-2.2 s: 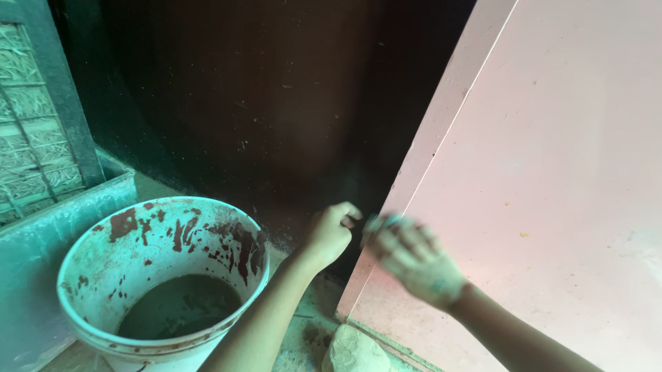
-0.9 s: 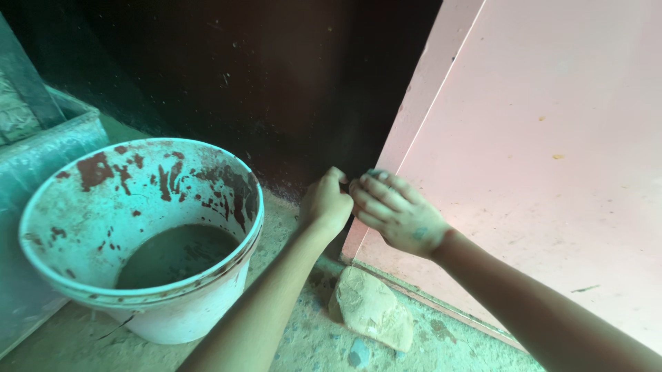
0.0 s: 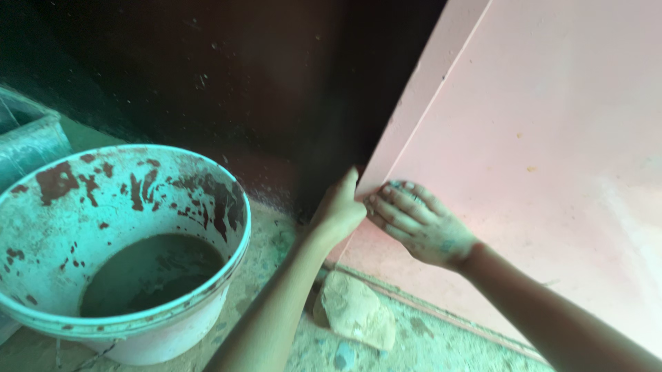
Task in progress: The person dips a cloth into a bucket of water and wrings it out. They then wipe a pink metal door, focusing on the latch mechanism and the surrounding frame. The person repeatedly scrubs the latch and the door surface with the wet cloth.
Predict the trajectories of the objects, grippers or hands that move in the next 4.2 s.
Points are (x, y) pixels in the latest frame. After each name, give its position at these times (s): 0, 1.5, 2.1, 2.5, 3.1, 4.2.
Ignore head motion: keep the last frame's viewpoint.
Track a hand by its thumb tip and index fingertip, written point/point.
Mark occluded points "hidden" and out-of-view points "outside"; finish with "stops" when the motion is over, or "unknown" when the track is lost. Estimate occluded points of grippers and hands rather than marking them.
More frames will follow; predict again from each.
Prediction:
small wet cloth: (396, 188) (433, 222) (437, 242) (423, 242) (430, 267) (415, 270)
left hand: (356, 203)/(359, 166) (351, 193)/(347, 192) stops
right hand: (396, 223)/(370, 200) (437, 246)/(410, 231) (443, 268)/(414, 253) (432, 269)/(401, 252) (432, 286)/(405, 268) (416, 286)/(394, 272)

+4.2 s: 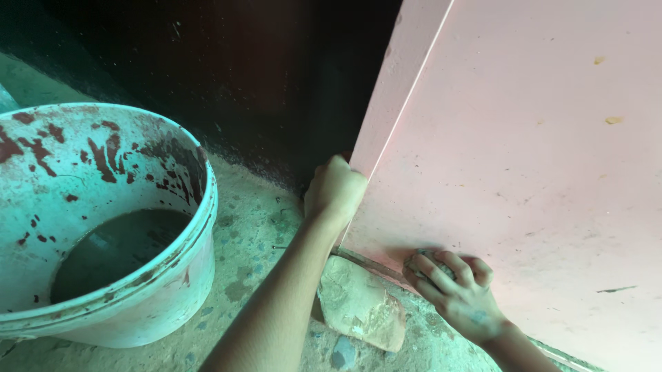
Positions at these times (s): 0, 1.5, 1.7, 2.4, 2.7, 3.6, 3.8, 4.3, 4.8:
small wet cloth: (430, 265) (398, 233) (390, 232) (370, 185) (330, 224) (372, 232) (415, 246) (387, 240) (383, 245)
pale stone: (359, 304) (368, 320) (394, 350) stops
pink metal door: (538, 165) (538, 165) (538, 165) (515, 158) (513, 160) (522, 173) (524, 172) stops
left hand: (353, 176)/(352, 170) (332, 291)/(344, 289) (344, 311)/(360, 320) (332, 172)/(347, 161) (311, 192)/(325, 181) (320, 238)/(325, 212) (313, 244)/(323, 206) (320, 242)/(320, 210) (325, 244)/(324, 218)
right hand: (430, 284)/(403, 265) (398, 247)/(377, 237) (392, 248)/(370, 237) (365, 206)/(337, 192) (343, 243)/(307, 235) (372, 250)/(340, 241) (421, 267)/(382, 257) (384, 265)/(359, 251) (379, 271)/(353, 253)

